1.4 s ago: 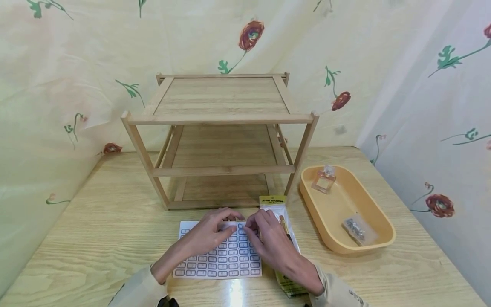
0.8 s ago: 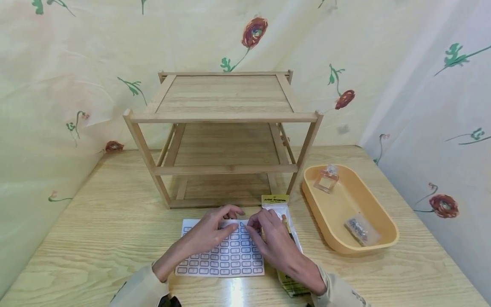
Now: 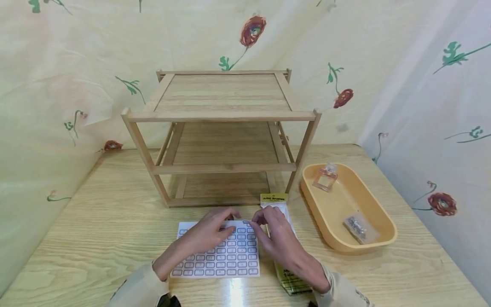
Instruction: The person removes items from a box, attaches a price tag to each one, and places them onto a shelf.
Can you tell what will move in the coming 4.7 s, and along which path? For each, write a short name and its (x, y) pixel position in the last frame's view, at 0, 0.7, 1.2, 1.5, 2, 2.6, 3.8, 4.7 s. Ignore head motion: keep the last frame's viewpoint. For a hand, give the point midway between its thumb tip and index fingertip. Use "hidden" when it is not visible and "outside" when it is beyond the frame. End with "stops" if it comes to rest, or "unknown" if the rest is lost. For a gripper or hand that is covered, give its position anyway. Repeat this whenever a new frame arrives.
small white price tag sticker: (247, 222) (251, 221) (253, 222) (253, 222) (253, 223) (254, 224) (271, 233) (279, 237)
left hand: (246, 223) (243, 230) (242, 230) (245, 227) (255, 225) (258, 227) (275, 235) (284, 239)
right hand: (261, 223) (266, 223) (267, 223) (268, 222) (267, 224) (268, 226) (285, 233) (292, 237)

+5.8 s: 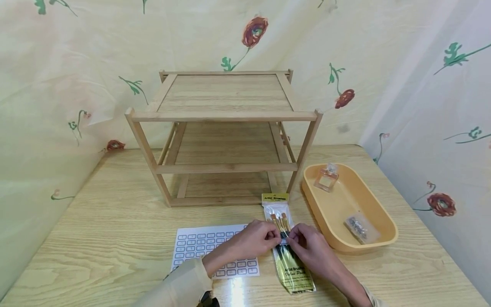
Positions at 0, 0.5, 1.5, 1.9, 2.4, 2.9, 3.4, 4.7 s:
left hand: (288, 243) (288, 245) (288, 245) (288, 245) (287, 246) (287, 246) (284, 243) (275, 234)

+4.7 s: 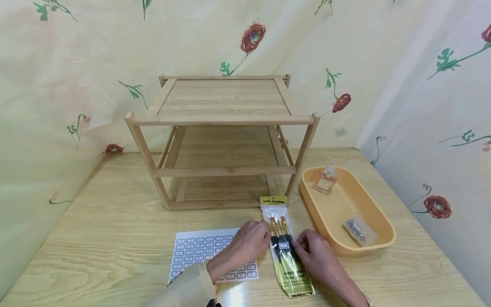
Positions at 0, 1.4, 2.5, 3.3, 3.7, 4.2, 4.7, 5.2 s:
pack of artist brushes: (284, 245) (284, 245) (284, 240) (287, 243) (287, 241) (289, 238) (292, 235) (296, 227)
small white price tag sticker: (283, 245) (283, 245) (285, 243) (287, 248) (287, 247) (289, 246) (291, 242) (294, 235)
left hand: (274, 237) (272, 243) (280, 228) (290, 227) (290, 226) (293, 225) (290, 222) (282, 224)
right hand: (303, 245) (304, 245) (306, 241) (302, 245) (303, 245) (302, 246) (306, 242) (310, 234)

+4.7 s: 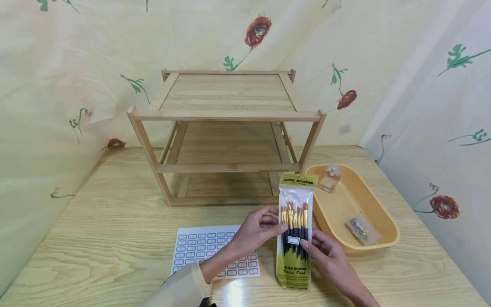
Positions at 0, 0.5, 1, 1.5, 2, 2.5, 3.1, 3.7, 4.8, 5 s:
pack of artist brushes: (295, 233) (298, 225) (300, 220) (302, 211) (301, 202) (302, 199) (300, 195) (299, 193) (296, 188) (296, 187)
small white price tag sticker: (294, 240) (297, 233) (298, 227) (299, 219) (298, 211) (299, 208) (297, 204) (296, 202) (293, 199) (292, 198)
left hand: (292, 220) (284, 222) (264, 211) (242, 202) (219, 195) (195, 187) (172, 180) (156, 170) (164, 163) (166, 163)
right hand: (309, 240) (312, 233) (314, 227) (315, 219) (314, 211) (315, 208) (313, 205) (313, 203) (309, 199) (308, 198)

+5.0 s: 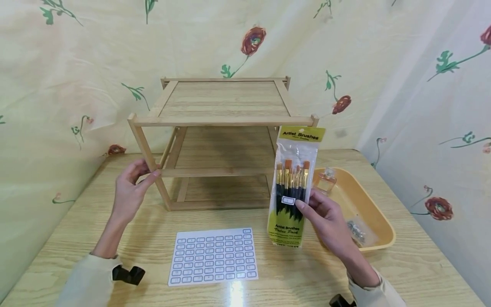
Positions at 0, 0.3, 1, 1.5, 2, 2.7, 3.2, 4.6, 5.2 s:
pack of artist brushes: (292, 189) (290, 185) (286, 165) (284, 147) (282, 135) (279, 109) (275, 94) (259, 64) (255, 61)
small white price tag sticker: (288, 200) (286, 196) (282, 179) (279, 163) (278, 152) (275, 128) (270, 115) (255, 80) (251, 74)
right hand: (304, 200) (301, 197) (299, 178) (295, 164) (294, 154) (291, 129) (287, 117) (273, 85) (268, 78)

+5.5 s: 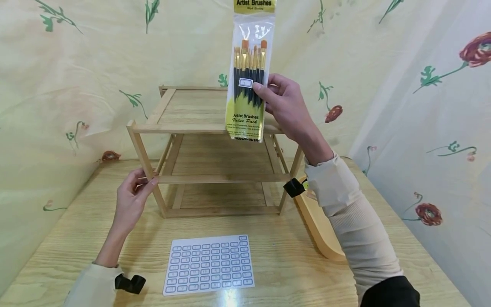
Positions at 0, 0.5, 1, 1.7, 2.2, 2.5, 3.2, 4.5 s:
pack of artist brushes: (249, 71) (246, 70) (242, 76) (239, 84) (237, 92) (237, 94) (236, 102) (235, 103)
small white price tag sticker: (245, 83) (243, 80) (239, 84) (236, 90) (234, 96) (234, 97) (234, 104) (233, 105)
right hand: (262, 86) (260, 83) (254, 89) (251, 93) (251, 100) (250, 101) (252, 106) (272, 94)

